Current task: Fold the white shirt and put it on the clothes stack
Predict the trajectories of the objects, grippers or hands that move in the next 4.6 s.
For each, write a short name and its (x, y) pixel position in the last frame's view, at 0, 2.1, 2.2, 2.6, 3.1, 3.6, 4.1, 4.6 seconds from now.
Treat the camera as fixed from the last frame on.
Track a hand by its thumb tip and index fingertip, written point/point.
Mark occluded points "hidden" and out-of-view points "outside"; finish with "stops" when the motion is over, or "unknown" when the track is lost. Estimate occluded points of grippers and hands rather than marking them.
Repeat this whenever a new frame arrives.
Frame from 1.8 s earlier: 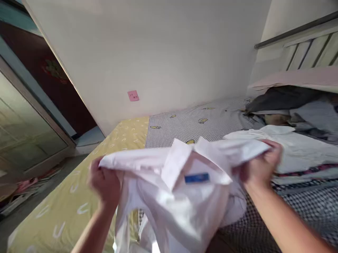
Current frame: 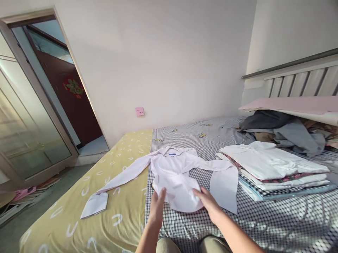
white long-sleeved collared shirt: (177, 179) (188, 204) (188, 204) (182, 194) (184, 188) (185, 184) (184, 186) (185, 187)

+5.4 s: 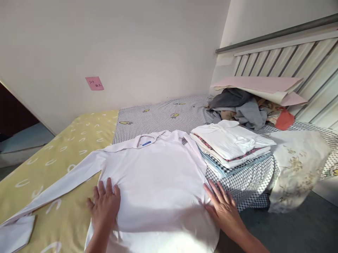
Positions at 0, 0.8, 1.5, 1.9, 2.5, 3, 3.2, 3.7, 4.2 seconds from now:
white long-sleeved collared shirt: (154, 186) (149, 181) (149, 176) (149, 170) (152, 171) (149, 181) (150, 185) (157, 195) (153, 195)
left hand: (114, 185)/(107, 180) (112, 189)/(106, 182) (111, 193)/(105, 185) (110, 194)/(106, 186) (112, 192)/(107, 183) (111, 192)/(107, 184) (108, 205)/(104, 194) outside outside
right hand: (209, 200)/(203, 185) (157, 159)/(158, 152) (155, 148)/(155, 144) (145, 142)/(144, 137) (148, 157)/(147, 151) (161, 176)/(159, 167) (169, 184)/(165, 174) (195, 222)/(187, 203) (177, 198)/(173, 188)

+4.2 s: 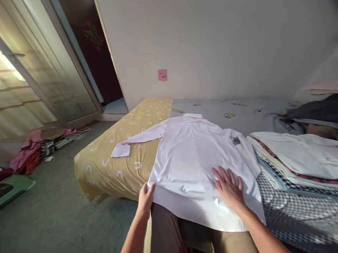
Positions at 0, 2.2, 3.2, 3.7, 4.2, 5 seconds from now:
white long-sleeved collared shirt: (198, 165) (199, 171) (198, 171) (197, 170) (200, 172) (204, 174)
left hand: (156, 182)/(156, 184) (151, 179)/(152, 172) (170, 162)/(168, 154) (170, 162)/(168, 154) (170, 165)/(168, 156) (171, 210)/(172, 193)
right hand: (218, 179)/(214, 171) (262, 192)/(259, 187) (227, 158)/(224, 153) (230, 158)/(226, 154) (231, 159)/(227, 155) (230, 159)/(229, 157)

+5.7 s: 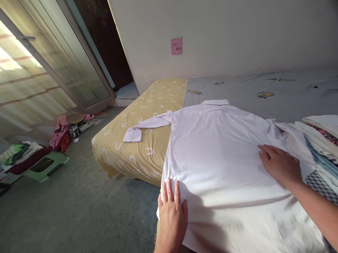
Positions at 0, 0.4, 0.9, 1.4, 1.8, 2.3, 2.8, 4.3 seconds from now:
white long-sleeved collared shirt: (224, 165) (220, 161) (218, 153) (221, 147) (226, 148) (232, 158) (232, 170) (233, 174)
left hand: (178, 201)/(177, 182) (178, 198)/(178, 182) (145, 160)/(147, 160) (126, 127)/(123, 130) (215, 128)/(215, 128) (224, 183)/(234, 180) (158, 199)/(156, 197) (166, 220)/(173, 208)
right hand: (263, 150)/(259, 147) (234, 147)/(228, 140) (206, 158)/(202, 149) (206, 157)/(202, 148) (210, 153)/(205, 148) (208, 156)/(202, 147) (209, 156)/(205, 148) (210, 157)/(207, 149)

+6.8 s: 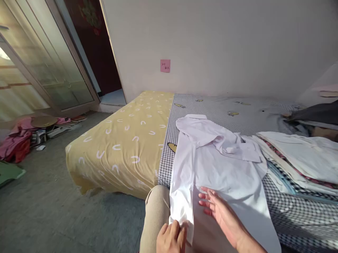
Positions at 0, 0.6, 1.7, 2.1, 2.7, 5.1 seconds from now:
white long-sleeved collared shirt: (219, 176) (220, 177) (222, 178) (222, 178) (222, 177) (218, 161)
left hand: (178, 232)/(185, 224) outside (152, 249)/(159, 225) (152, 250)/(160, 226) (153, 251)/(161, 229) (182, 158)/(188, 147)
right hand: (209, 188)/(201, 188) (197, 203)/(197, 200) (185, 223)/(182, 212) (186, 224)/(184, 215) (187, 223)/(183, 210) (186, 173)/(181, 160)

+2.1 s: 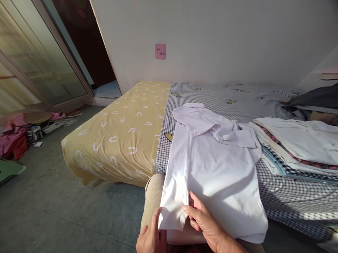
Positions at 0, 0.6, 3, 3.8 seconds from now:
white long-sleeved collared shirt: (217, 164) (216, 162) (214, 148) (209, 139)
left hand: (152, 229)/(159, 209) (152, 230)/(160, 212) (178, 147)/(184, 136) (186, 138)/(188, 130)
right hand: (181, 206)/(180, 198) (182, 205)/(179, 194) (183, 161)/(178, 149) (187, 113)/(187, 108)

